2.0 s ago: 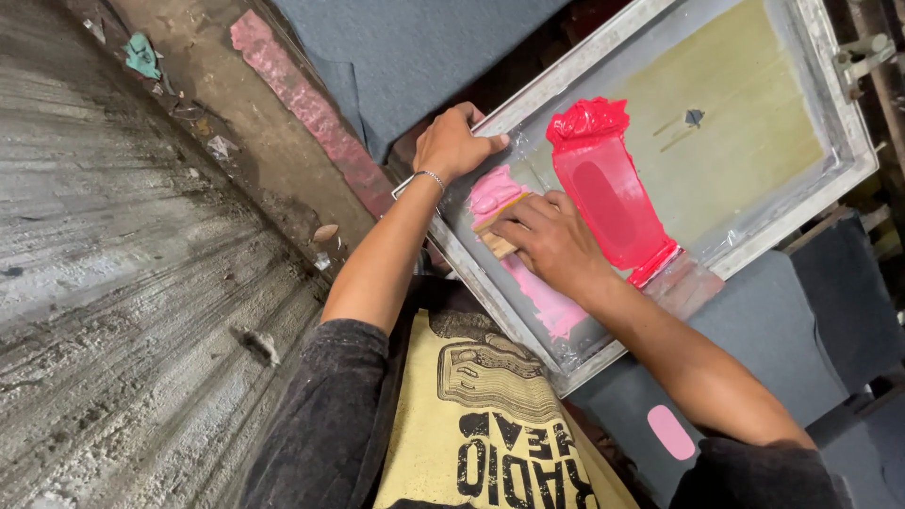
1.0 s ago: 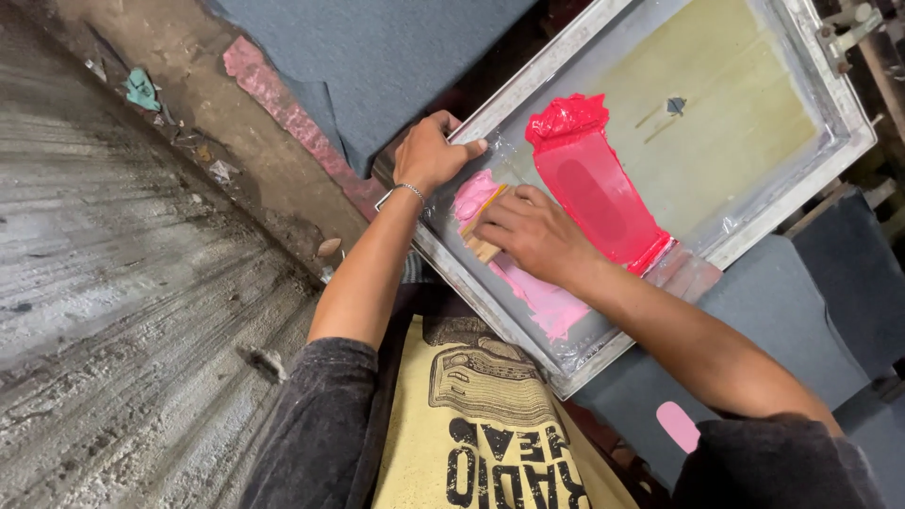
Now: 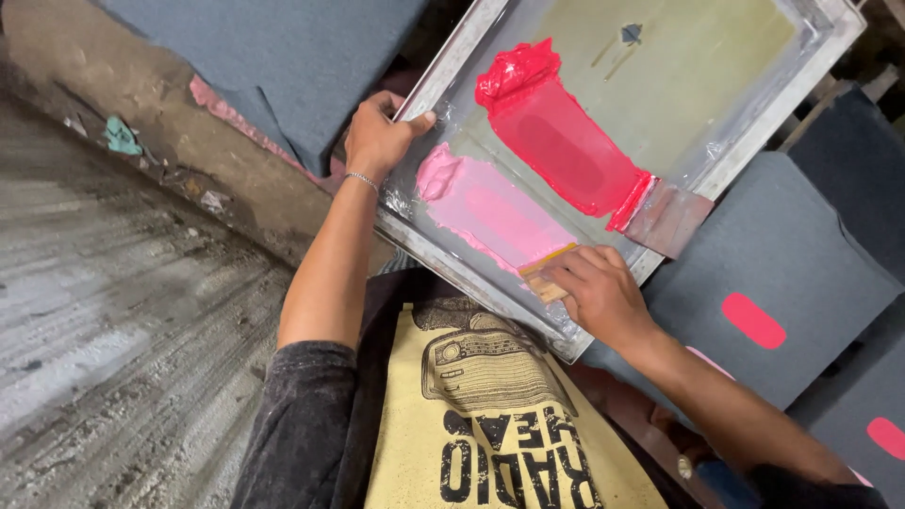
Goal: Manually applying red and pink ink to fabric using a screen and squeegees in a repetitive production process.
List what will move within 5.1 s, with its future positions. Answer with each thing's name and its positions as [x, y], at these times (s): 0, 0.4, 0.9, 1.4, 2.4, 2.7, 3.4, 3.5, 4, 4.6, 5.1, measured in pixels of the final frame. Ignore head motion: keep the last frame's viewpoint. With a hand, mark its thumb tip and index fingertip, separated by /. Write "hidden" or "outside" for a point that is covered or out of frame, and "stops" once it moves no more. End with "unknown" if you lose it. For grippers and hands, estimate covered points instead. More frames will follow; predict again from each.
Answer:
metal-framed printing screen: [588, 103] [599, 104] [606, 94] [602, 96] [596, 80] stops
wooden squeegee with yellow blade: [553, 273] [590, 275] [603, 300] stops
gray-brown squeegee with red stains: [666, 218] [666, 218] [666, 218] [657, 195] [532, 109] [549, 115] [594, 170] [604, 179] [604, 125] [554, 137] [631, 202]
right hand: [569, 284]/[548, 280] [586, 282]/[593, 270] [612, 292]/[646, 297] [646, 184]/[667, 192] [542, 113]/[515, 120] [544, 127]/[528, 139] [594, 182]/[586, 192] [606, 192]/[597, 201] [612, 133]/[586, 133] [564, 134]/[554, 145] [636, 208]/[617, 206]

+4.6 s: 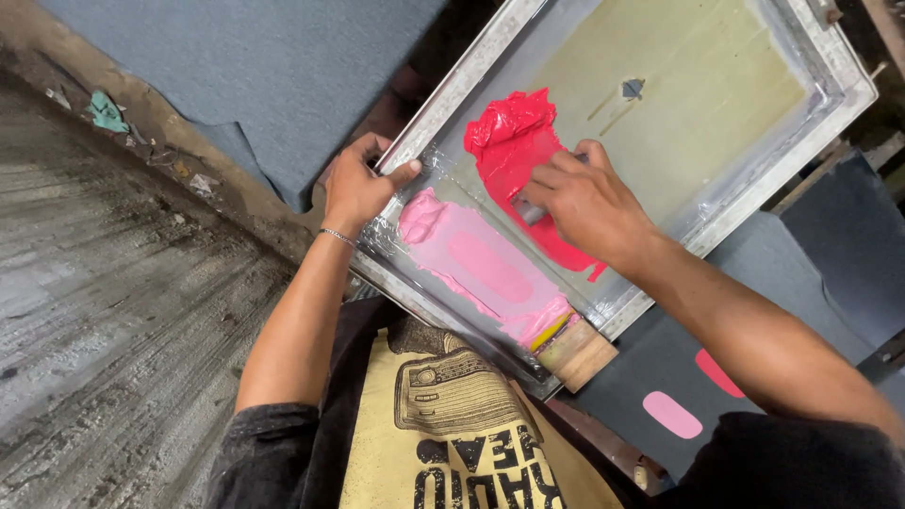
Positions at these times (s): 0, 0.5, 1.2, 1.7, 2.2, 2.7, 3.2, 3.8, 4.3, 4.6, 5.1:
metal-framed printing screen: [594, 144] [591, 146] [591, 145] [594, 145] [590, 143] [591, 140] [589, 139] [583, 137] [590, 143] [595, 152] [603, 166]
gray-brown squeegee with red stains: [542, 198] [615, 267] [541, 191] [608, 256] [574, 183] [579, 186] [571, 170] [526, 184] [586, 251] [624, 254] [648, 274]
right hand: [552, 195]/[541, 206] [619, 273]/[601, 268] [555, 192]/[543, 201] [617, 266]/[611, 256] [570, 190]/[586, 175] [576, 187]/[591, 179] [562, 189]/[577, 171] [541, 180]/[521, 186] [600, 256]/[580, 249] [619, 263]/[628, 251] [661, 264]/[672, 257]

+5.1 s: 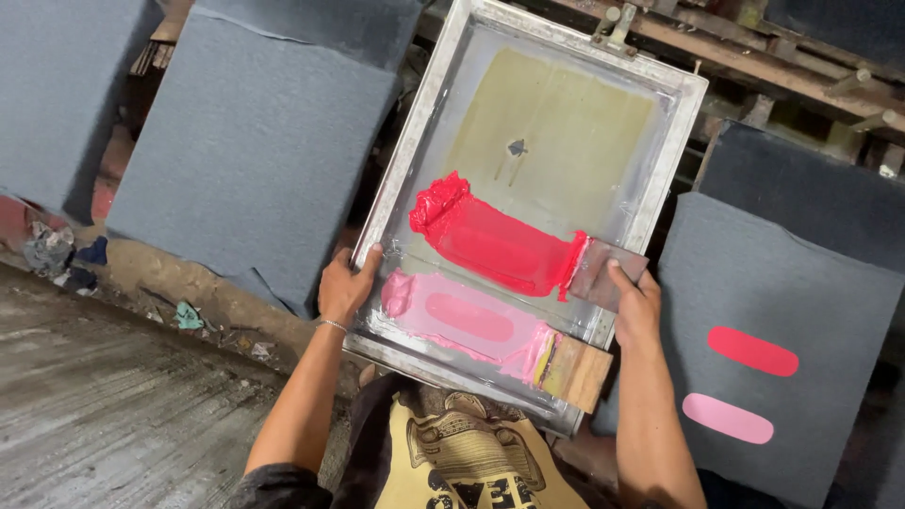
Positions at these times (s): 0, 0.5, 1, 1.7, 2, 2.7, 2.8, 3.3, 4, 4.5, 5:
metal-framed printing screen: [519, 202] [515, 197] [512, 199] [515, 199] [515, 197] [504, 196] [497, 194] [501, 193] [499, 194] [505, 187] [510, 194]
gray-brown squeegee with red stains: [605, 273] [611, 270] [605, 264] [604, 265] [603, 262] [466, 233] [462, 227] [487, 251] [466, 232] [486, 243] [555, 273]
left hand: [376, 246]/[361, 265] [379, 244]/[368, 263] [373, 243]/[361, 263] [377, 249]/[361, 260] [380, 249]/[366, 251] stops
right hand: [604, 258]/[621, 252] [615, 262]/[629, 252] [612, 254]/[615, 250] [608, 258]/[613, 253] [608, 255]/[611, 250] [485, 237]/[466, 232] [481, 230]/[459, 228] [506, 242]/[494, 251] [484, 229]/[467, 231] [498, 233]/[494, 246] [568, 273]/[562, 276]

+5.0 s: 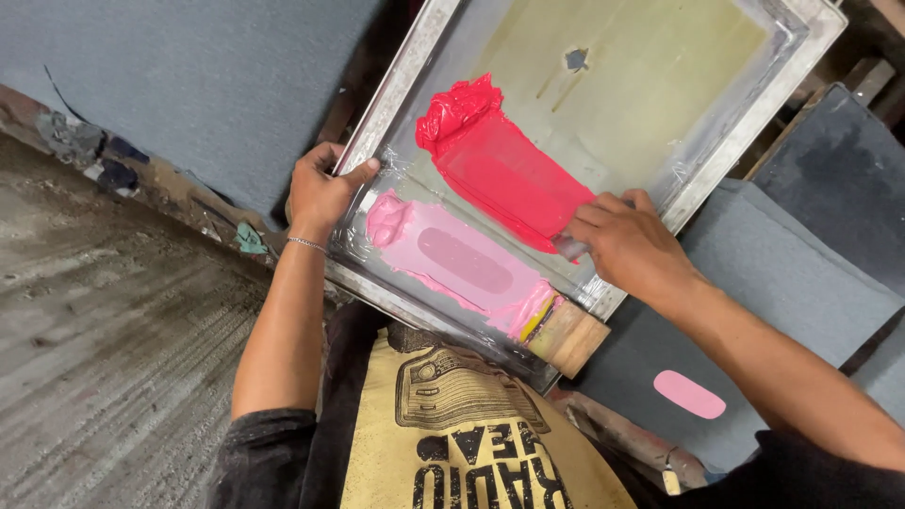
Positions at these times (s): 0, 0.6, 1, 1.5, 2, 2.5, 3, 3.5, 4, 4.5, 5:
metal-framed printing screen: [549, 127] [554, 130] [548, 137] [549, 133] [547, 132] [534, 129] [500, 149] [509, 149] [510, 147] [517, 147] [536, 142]
wooden squeegee with yellow blade: [566, 335] [566, 335] [566, 335] [566, 335] [559, 331] [518, 309] [392, 265] [446, 288] [468, 302] [425, 284] [516, 318]
gray-brown squeegee with red stains: [577, 240] [596, 215] [592, 225] [627, 252] [611, 250] stops
right hand: [590, 241]/[582, 243] [581, 235]/[597, 218] [585, 233]/[598, 218] [626, 238]/[658, 240] [577, 321]/[607, 326] [513, 309]/[534, 292] [398, 263]/[397, 265] [473, 289]/[441, 290] [501, 309]/[467, 306] [437, 274]/[421, 282] [527, 325]/[511, 316]

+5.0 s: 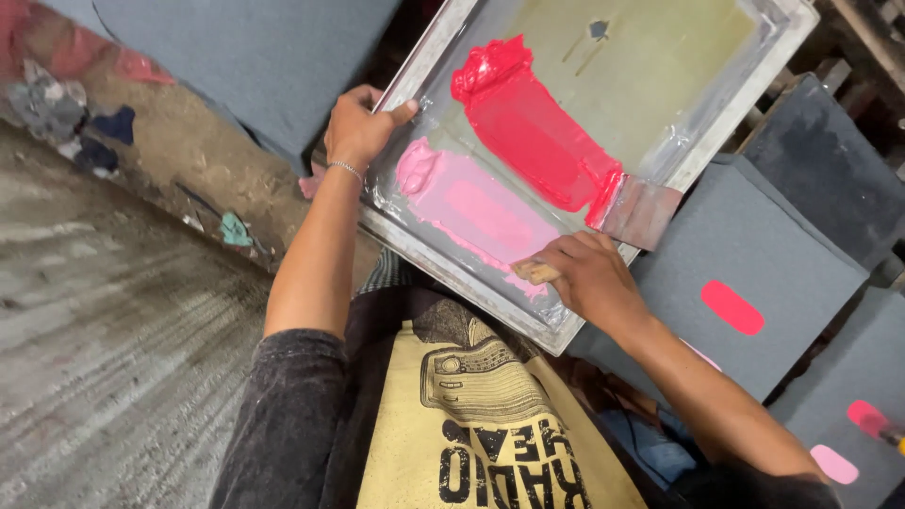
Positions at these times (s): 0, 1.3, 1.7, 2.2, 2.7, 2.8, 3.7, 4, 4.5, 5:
metal-framed printing screen: [568, 96] [581, 86] [577, 110] [553, 85] [547, 81] [546, 75] [524, 72] [543, 67] stops
wooden squeegee with yellow blade: [543, 266] [582, 295] [580, 299] [554, 270] [537, 246] [492, 209] [434, 194] [482, 219] [441, 187] [457, 217]
left hand: [415, 109]/[390, 114] [403, 93]/[387, 115] [398, 102]/[376, 121] [386, 79]/[341, 80] [383, 97]/[366, 98] [383, 99]/[367, 95] [386, 96]/[363, 95] [385, 93]/[362, 91] [385, 94]/[366, 90] [387, 94]/[359, 98]
right hand: [552, 274]/[539, 264] [600, 303]/[602, 301] [598, 296]/[596, 294] [569, 267]/[575, 258] [536, 243]/[546, 242] [489, 221]/[500, 209] [450, 202]/[433, 200] [490, 230]/[474, 225] [444, 202]/[438, 198] [475, 219]/[452, 213]

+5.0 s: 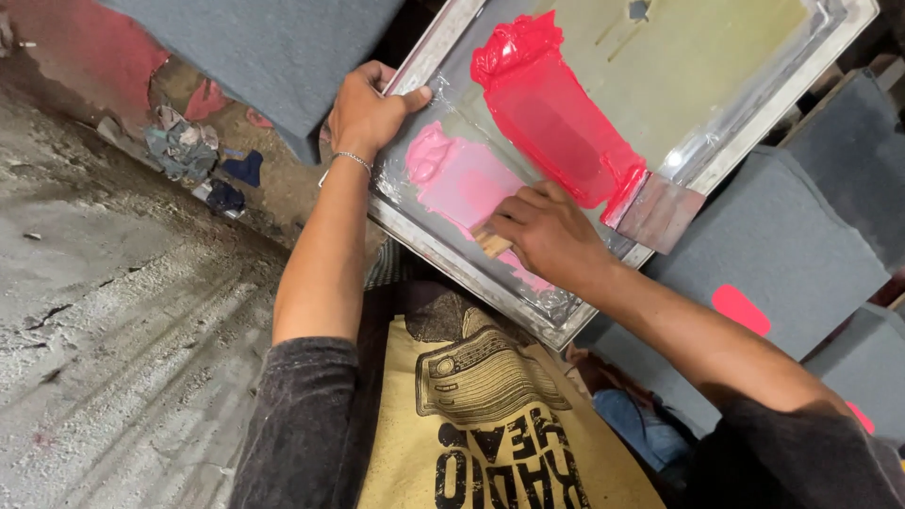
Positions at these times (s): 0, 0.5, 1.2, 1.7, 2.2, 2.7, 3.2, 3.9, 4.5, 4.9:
metal-framed printing screen: [601, 82] [607, 76] [613, 73] [599, 81] [610, 64] [606, 65] [607, 65] [605, 59] stops
wooden squeegee with yellow blade: [498, 235] [575, 273] [598, 285] stops
gray-brown squeegee with red stains: [659, 212] [659, 212] [659, 212] [641, 192] [588, 126] [549, 121] [629, 179] [542, 93] [616, 176] [545, 98]
left hand: [429, 93]/[397, 96] [426, 87]/[405, 82] stops
right hand: [515, 236]/[492, 230] [577, 278]/[576, 263] [621, 269]/[652, 281] [634, 189]/[655, 194] [592, 140]/[588, 117] [561, 123]/[540, 127] [626, 181]/[621, 185] [554, 87]/[527, 86] [621, 171]/[608, 178] [557, 96]/[544, 102]

